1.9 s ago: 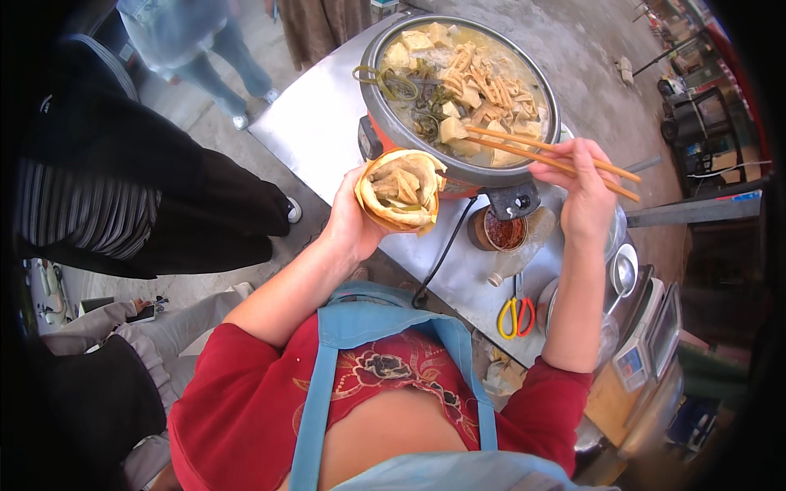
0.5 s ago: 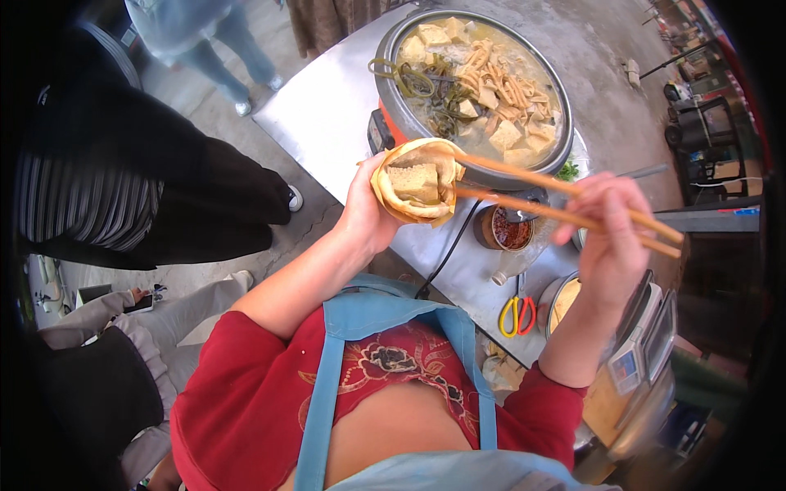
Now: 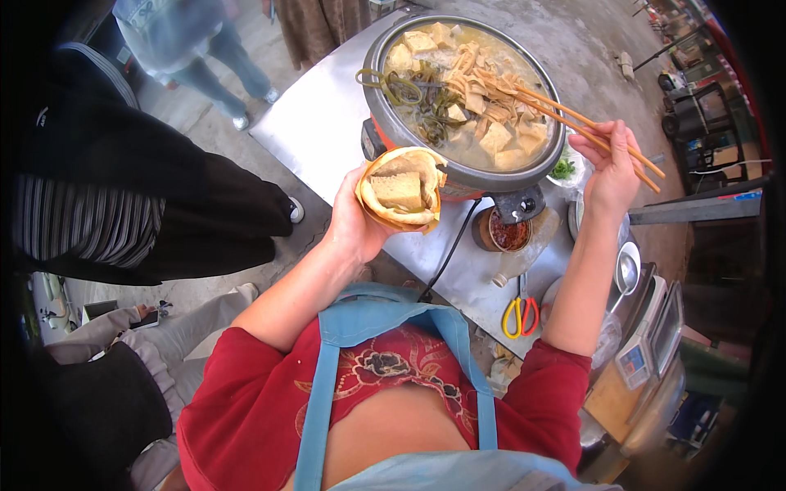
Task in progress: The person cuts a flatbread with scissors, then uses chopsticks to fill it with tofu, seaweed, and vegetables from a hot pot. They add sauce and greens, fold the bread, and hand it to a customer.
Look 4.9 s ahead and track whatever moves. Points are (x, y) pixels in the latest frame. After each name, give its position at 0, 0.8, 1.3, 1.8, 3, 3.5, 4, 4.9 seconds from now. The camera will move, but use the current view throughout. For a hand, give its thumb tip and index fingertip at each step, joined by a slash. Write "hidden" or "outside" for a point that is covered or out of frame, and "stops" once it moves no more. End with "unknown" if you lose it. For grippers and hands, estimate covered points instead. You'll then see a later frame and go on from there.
filled flatbread in yellow paper sleeve: (400, 189) (410, 192) (413, 202) (409, 197) (399, 194) (401, 205) (397, 201) (389, 203)
pair of long wooden chopsticks: (577, 126) (556, 209) (521, 218) (585, 135) (553, 186) (521, 251) (516, 267) (579, 111)
left hand: (364, 163)/(408, 158) (372, 165)/(408, 162) (377, 174)/(411, 171) (369, 172)/(403, 168) (353, 175)/(398, 158) (356, 175)/(404, 171) (356, 178)/(399, 169) (347, 182)/(392, 171)
right hand: (622, 125)/(601, 127) (651, 231)/(614, 232) (554, 200)/(534, 208) (617, 136)/(602, 130) (644, 214)/(608, 210) (533, 225)/(510, 242) (569, 243)/(535, 250) (597, 98)/(583, 98)

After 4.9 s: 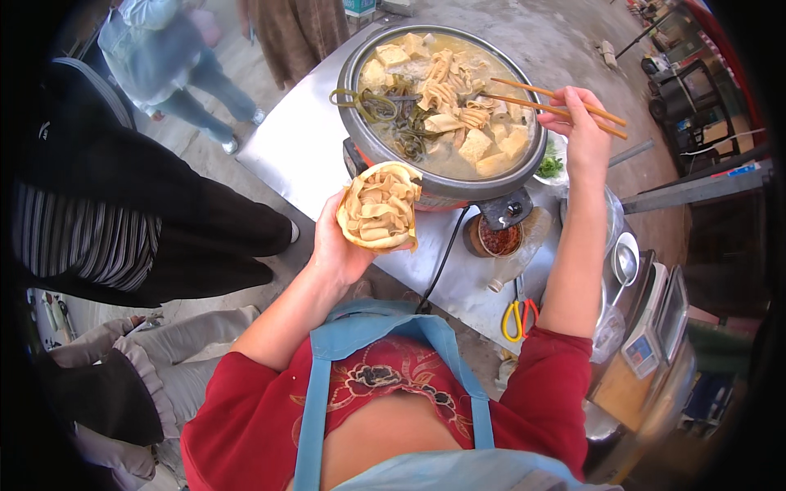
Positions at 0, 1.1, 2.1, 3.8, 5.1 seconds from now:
filled flatbread in yellow paper sleeve: (379, 207) (361, 206) (364, 191) (373, 218) (404, 275)
pair of long wooden chopsticks: (553, 104) (547, 74) (573, 129) (469, 233) (421, 128)
left hand: (339, 188)/(381, 178) (319, 188)/(361, 177) (329, 177)/(367, 164) (334, 191)/(367, 181) (396, 236)/(425, 247)
right hand: (568, 89)/(555, 93) (561, 49)/(545, 63) (620, 126)/(598, 128) (510, 211)/(488, 221) (548, 256)/(558, 243)

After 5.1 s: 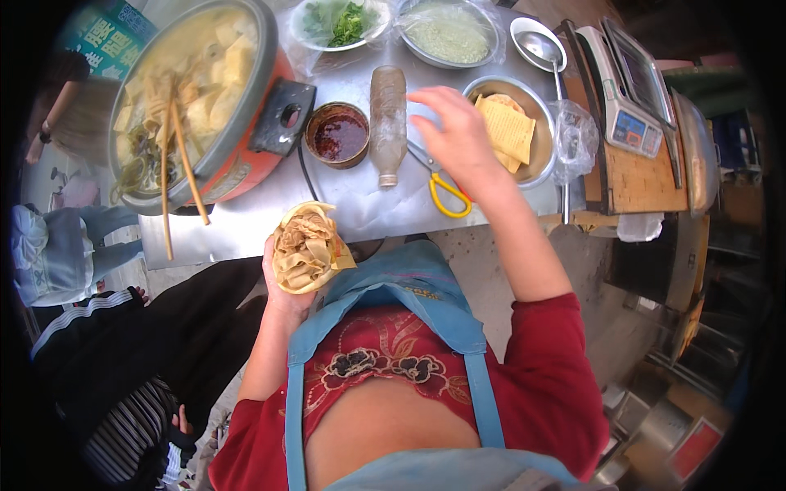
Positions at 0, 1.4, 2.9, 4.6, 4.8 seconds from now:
filled flatbread in yellow paper sleeve: (307, 248) (345, 240) (401, 177) (344, 242) (342, 244)
clear plastic sauce bottle: (388, 123) (376, 123) (487, 105) (380, 129) (376, 130)
left hand: (272, 226)/(304, 210) (306, 240)/(331, 211) (360, 170)/(388, 149) (314, 235)/(338, 211) (308, 237)/(332, 213)
right hand: (417, 118)/(415, 98) (368, 115)/(405, 94) (475, 109)/(497, 36) (372, 116)/(398, 88) (375, 114)/(403, 83)

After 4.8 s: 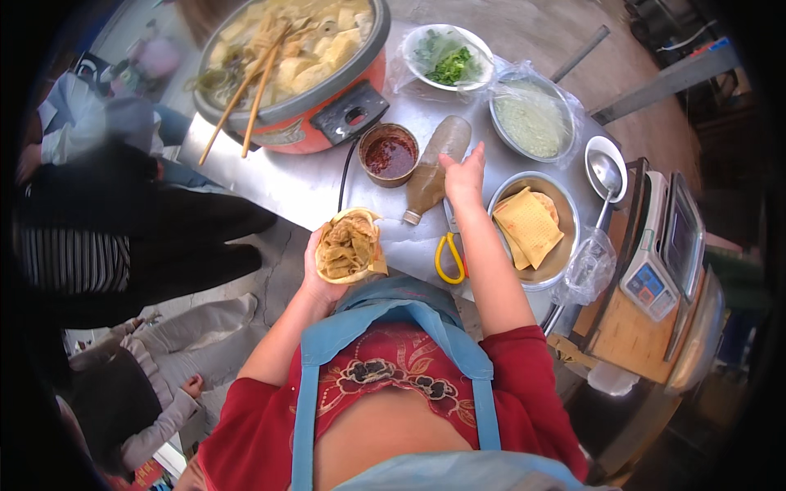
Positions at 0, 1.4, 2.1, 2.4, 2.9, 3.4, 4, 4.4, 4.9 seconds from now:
filled flatbread in yellow paper sleeve: (349, 247) (343, 230) (426, 216) (403, 225) (379, 220) (359, 235) (353, 231) (394, 189) (412, 194)
crumpled clear plastic bag: (586, 266) (585, 269) (636, 338) stops
pinch of chopped green herbs: hidden hidden hidden hidden hidden (443, 64) (451, 74) (451, 128) (437, 174)
left hand: (324, 223)/(357, 216) (339, 209)/(367, 208) (404, 186)/(441, 190) (377, 195)/(415, 193) (353, 193)/(388, 190) (331, 208)/(368, 202) (316, 209)/(355, 200) (348, 174)/(388, 164) (379, 176)/(415, 166)
right hand: (443, 154)/(482, 142) (584, 297)/(597, 288) (561, 299)/(578, 289) (552, 291)/(572, 281) (556, 285)/(575, 275) (440, 85)/(433, 78) (465, 67)/(457, 61) (452, 122)/(442, 102) (400, 241)/(404, 189)

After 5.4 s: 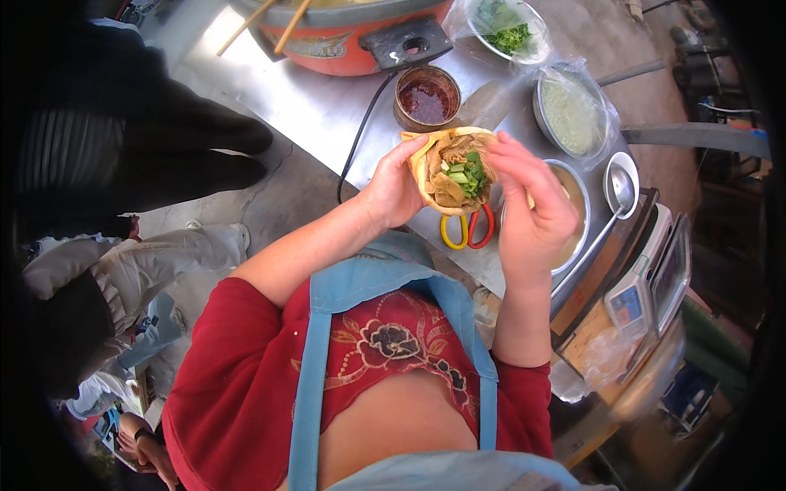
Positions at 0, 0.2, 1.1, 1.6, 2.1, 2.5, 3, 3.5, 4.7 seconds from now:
filled flatbread in yellow paper sleeve: (454, 169) (444, 184) (612, 266) (618, 290) (610, 225) (618, 223) (612, 223) (571, 217) (561, 222)
pinch of chopped green herbs: (468, 176) (451, 189) (609, 269) (612, 297) (600, 223) (614, 227) (603, 225) (561, 214) (577, 213)
empty flatbread in yellow paper sleeve: (543, 213) (543, 213) (543, 213) (544, 217) (518, 212) (534, 232) (539, 251) (541, 245) (496, 190)
flat yellow paper sleeve: (525, 232) (525, 232) (525, 232) (525, 232) (525, 232) (509, 261) (512, 259) hidden hidden
left hand: (423, 132)/(459, 137) (416, 143)/(453, 150) (527, 218)/(537, 191) (534, 209)/(543, 179) (507, 218)/(517, 193) (533, 222)/(549, 205) (526, 247)/(542, 239) (523, 228)/(543, 232) (444, 140)/(492, 148)
right hand: (500, 176)/(501, 154) (459, 220)/(537, 147) (584, 262)/(639, 259) (595, 286)/(642, 287) (582, 226)/(630, 212) (594, 223)/(641, 215) (584, 223)/(630, 209) (550, 228)/(586, 195) (509, 210)/(539, 196)

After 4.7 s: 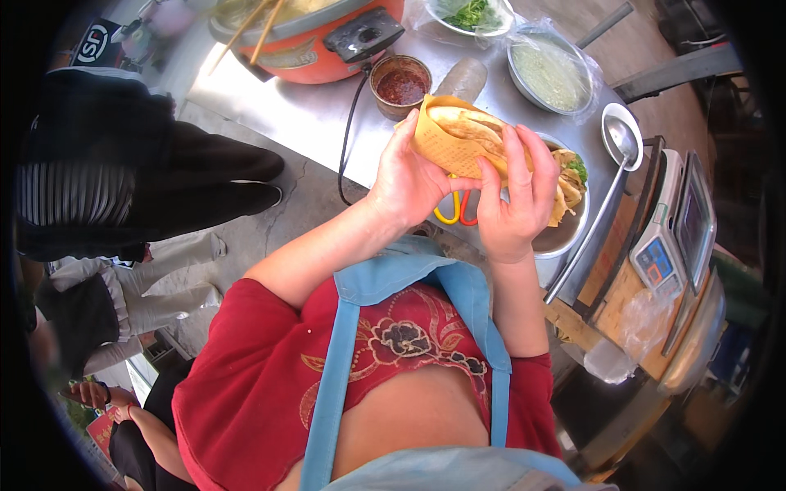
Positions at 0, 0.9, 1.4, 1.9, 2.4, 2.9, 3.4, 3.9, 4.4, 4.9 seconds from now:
pair of long wooden chopsticks: (252, 32) (252, 32) (252, 32) (252, 32) outside outside outside outside outside outside
empty flatbread in yellow paper sleeve: (469, 140) (406, 149) (346, 162) (293, 141) (251, 112) (264, 88) (264, 84) (272, 82) (273, 76) (273, 75)
left hand: (409, 105)/(462, 107) (366, 125)/(409, 116) (313, 144)/(353, 132) (262, 145)/(286, 121) (221, 117)/(247, 94) (236, 89)/(264, 69) (235, 86)/(264, 69) (244, 87)/(271, 69) (242, 84)/(269, 68) (241, 78)/(272, 66)
right hand: (490, 160)/(508, 132) (400, 172)/(397, 135) (338, 184)/(339, 145) (296, 42)/(277, 12) outside outside outside outside unknown

